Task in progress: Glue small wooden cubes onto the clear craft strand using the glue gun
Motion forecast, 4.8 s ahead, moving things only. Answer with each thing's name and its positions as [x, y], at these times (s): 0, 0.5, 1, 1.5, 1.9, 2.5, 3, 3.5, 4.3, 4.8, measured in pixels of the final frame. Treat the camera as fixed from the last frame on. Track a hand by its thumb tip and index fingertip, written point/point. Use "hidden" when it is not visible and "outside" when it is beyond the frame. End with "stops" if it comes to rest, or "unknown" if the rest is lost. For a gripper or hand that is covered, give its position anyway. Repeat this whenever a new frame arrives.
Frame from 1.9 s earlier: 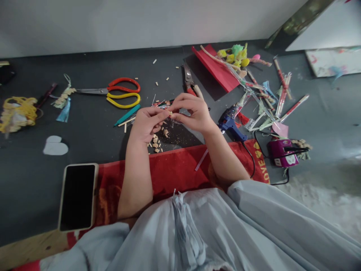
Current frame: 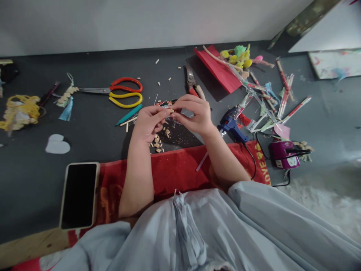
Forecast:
small glued wooden craft piece: [171, 111] [171, 114] [172, 115] [170, 109] [169, 108] [170, 108] [170, 108] [170, 108] [140, 97] [134, 96]
left hand: [172, 112]/[168, 114] [171, 114]/[166, 116] [172, 114]/[166, 116] [170, 110]/[168, 112] [169, 111]/[168, 113] [169, 111]/[166, 113] [170, 109]/[168, 112] [169, 109]/[167, 113] [142, 91]/[147, 102] [130, 89]/[146, 98]
right hand: [171, 117]/[169, 110] [172, 119]/[169, 114] [173, 118]/[169, 115] [172, 114]/[171, 109] [179, 108]/[180, 103] [175, 111]/[176, 111] [166, 118]/[173, 110] [174, 109]/[171, 109] [196, 93]/[191, 98] [191, 106]/[194, 110]

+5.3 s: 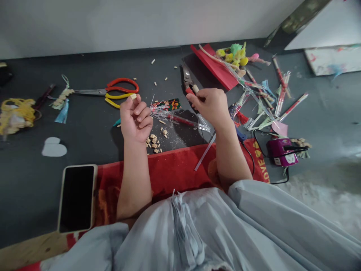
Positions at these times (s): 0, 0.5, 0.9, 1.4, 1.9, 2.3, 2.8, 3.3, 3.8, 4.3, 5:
small glued wooden craft piece: [133, 96] [161, 106] [169, 111] [171, 114] [169, 116] [170, 113] [172, 105] [170, 108] [173, 105] [169, 109] [168, 113]
left hand: [131, 88]/[146, 99] [162, 104]/[161, 108] [170, 113]/[166, 115] [170, 115]/[168, 118] [168, 116]/[165, 121] [170, 114]/[163, 121] [168, 106]/[169, 113] [170, 110]/[168, 116] [146, 98]/[145, 108] [168, 109]/[165, 116] [169, 113]/[165, 118]
right hand: [187, 96]/[192, 106] [180, 102]/[187, 110] [172, 114]/[167, 111] [170, 117]/[170, 114] [169, 119]/[166, 117] [169, 118]/[167, 114] [172, 107]/[170, 106] [168, 110]/[167, 108] [172, 108]/[171, 104] [169, 113]/[168, 109] [169, 113]/[166, 112]

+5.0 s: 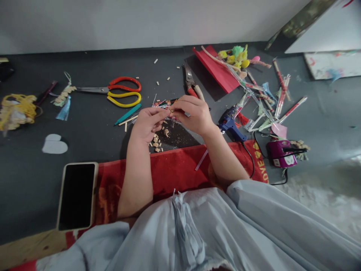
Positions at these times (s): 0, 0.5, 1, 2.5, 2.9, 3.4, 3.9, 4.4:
blue hot glue gun: [230, 121] [230, 121] [230, 121] [236, 100] [204, 109] [201, 113] stops
small glued wooden craft piece: [171, 112] [169, 109] [169, 104] [162, 103] stops
left hand: [171, 112]/[167, 117] [171, 113]/[168, 115] [167, 106]/[164, 108] [164, 102]/[163, 108] [163, 99]/[163, 107] [165, 101]/[162, 110] stops
right hand: [171, 112]/[169, 112] [171, 113]/[167, 109] [231, 106]/[236, 115] [228, 112]/[218, 115] [202, 120]/[193, 127] [197, 123]/[191, 131] [197, 122]/[193, 133] [198, 123]/[193, 132]

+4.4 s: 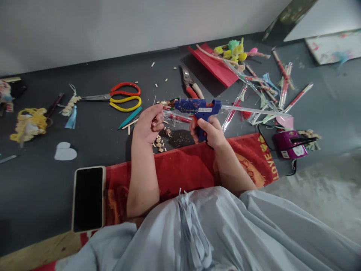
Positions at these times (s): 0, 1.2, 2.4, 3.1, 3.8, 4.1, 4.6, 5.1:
blue hot glue gun: [200, 109] [203, 109] [225, 110] [222, 123] stops
small glued wooden craft piece: [164, 104] [164, 104] [158, 101] [149, 99] [148, 98] [149, 99] [159, 102] [158, 102]
small wooden cube: hidden hidden hidden hidden [167, 132] [166, 131] [171, 109] [169, 106]
left hand: [164, 103]/[162, 110] [164, 103]/[163, 109] [159, 99]/[160, 106] [148, 97]/[150, 101] [146, 97]/[148, 101] [147, 97]/[149, 101] [160, 101]/[157, 107] [159, 100]/[157, 106]
right hand: [198, 120]/[194, 130] [200, 119]/[195, 129] [218, 120]/[220, 121] [223, 128]/[222, 123] [170, 135]/[170, 136] [172, 136]/[171, 137] [169, 112]/[172, 112] [167, 107]/[174, 104]

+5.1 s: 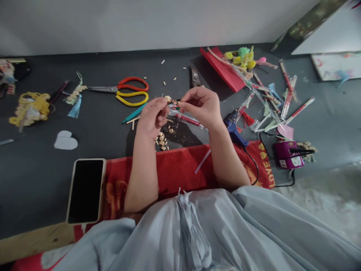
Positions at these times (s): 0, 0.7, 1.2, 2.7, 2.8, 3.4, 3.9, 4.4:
left hand: [169, 96]/[166, 103] [170, 98]/[168, 100] [171, 100]/[172, 103] [174, 101]/[171, 104] stops
right hand: [177, 105]/[183, 103] [179, 101]/[180, 99] [177, 99]/[175, 101] [177, 102]/[177, 105] [178, 102]/[177, 105] [177, 102]/[177, 105] [176, 103]/[178, 105] [173, 102]/[175, 106]

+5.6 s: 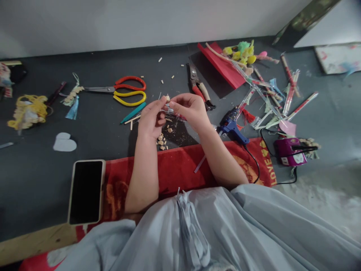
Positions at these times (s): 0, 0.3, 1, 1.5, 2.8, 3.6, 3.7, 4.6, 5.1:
left hand: [166, 92]/[166, 103] [171, 96]/[166, 104] [167, 94]/[165, 103] [172, 97]/[168, 102] [171, 96]/[167, 101] [169, 94]/[165, 101] [169, 94]/[165, 101] [173, 99]/[171, 105] [170, 98]/[168, 104]
right hand: [168, 104]/[170, 105] [166, 105]/[169, 107] [185, 98]/[192, 109] [170, 105]/[172, 107] [171, 104]/[172, 105] [171, 102]/[176, 112] [169, 105]/[172, 106] [176, 105]/[177, 107] [177, 106]/[178, 106]

